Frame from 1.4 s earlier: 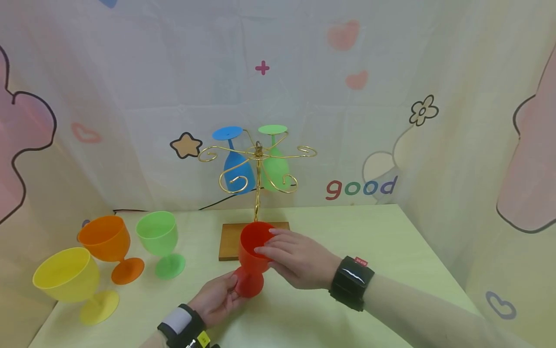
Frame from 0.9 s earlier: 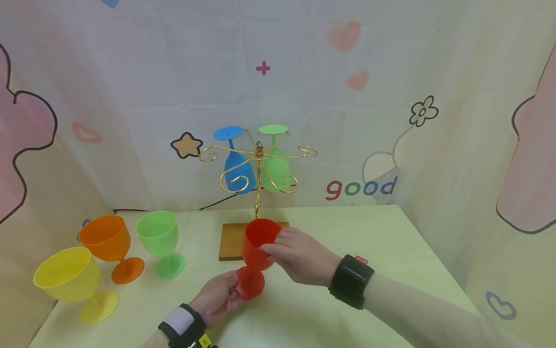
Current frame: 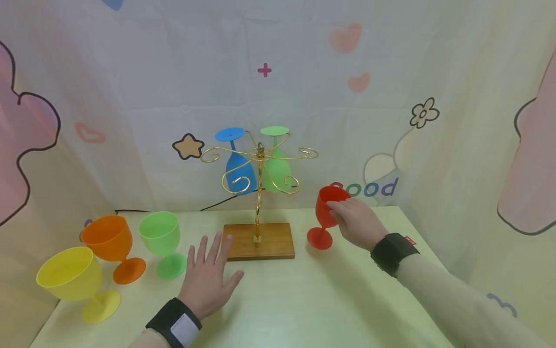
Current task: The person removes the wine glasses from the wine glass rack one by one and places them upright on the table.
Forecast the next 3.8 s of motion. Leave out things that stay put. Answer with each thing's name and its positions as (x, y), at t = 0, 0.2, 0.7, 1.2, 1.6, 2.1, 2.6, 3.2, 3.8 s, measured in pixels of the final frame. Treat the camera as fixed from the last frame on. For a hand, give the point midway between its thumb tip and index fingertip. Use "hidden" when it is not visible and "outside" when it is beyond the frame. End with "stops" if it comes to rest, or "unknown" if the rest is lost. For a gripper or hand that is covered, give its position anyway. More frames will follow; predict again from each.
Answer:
red plastic wine glass: (328, 216) (348, 215) (374, 217) stops
right hand: (329, 211) (346, 209) (370, 209) (372, 213) (370, 214) (365, 209) (327, 205) (317, 205) (308, 133)

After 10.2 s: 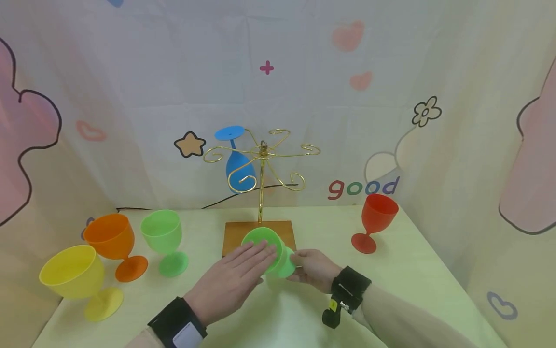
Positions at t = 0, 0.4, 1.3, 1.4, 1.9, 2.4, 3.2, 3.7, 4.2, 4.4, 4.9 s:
green plastic wine glass: (271, 254) (267, 255) (195, 257) (175, 261) (142, 277) (132, 283) (141, 287) stops
left hand: (273, 261) (265, 265) (197, 264) (179, 269) (146, 285) (140, 289) (174, 230) (212, 175) (224, 138) (234, 141) (235, 138)
right hand: (290, 253) (289, 254) (301, 227) (304, 226) (306, 226) (309, 219) (283, 186) (280, 180) (286, 184) stops

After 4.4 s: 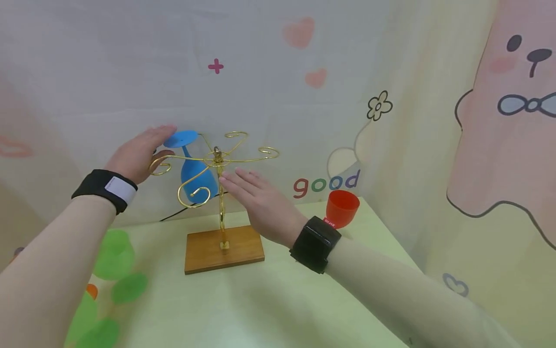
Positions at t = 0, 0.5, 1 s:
left hand: (185, 145) (186, 142) (207, 143)

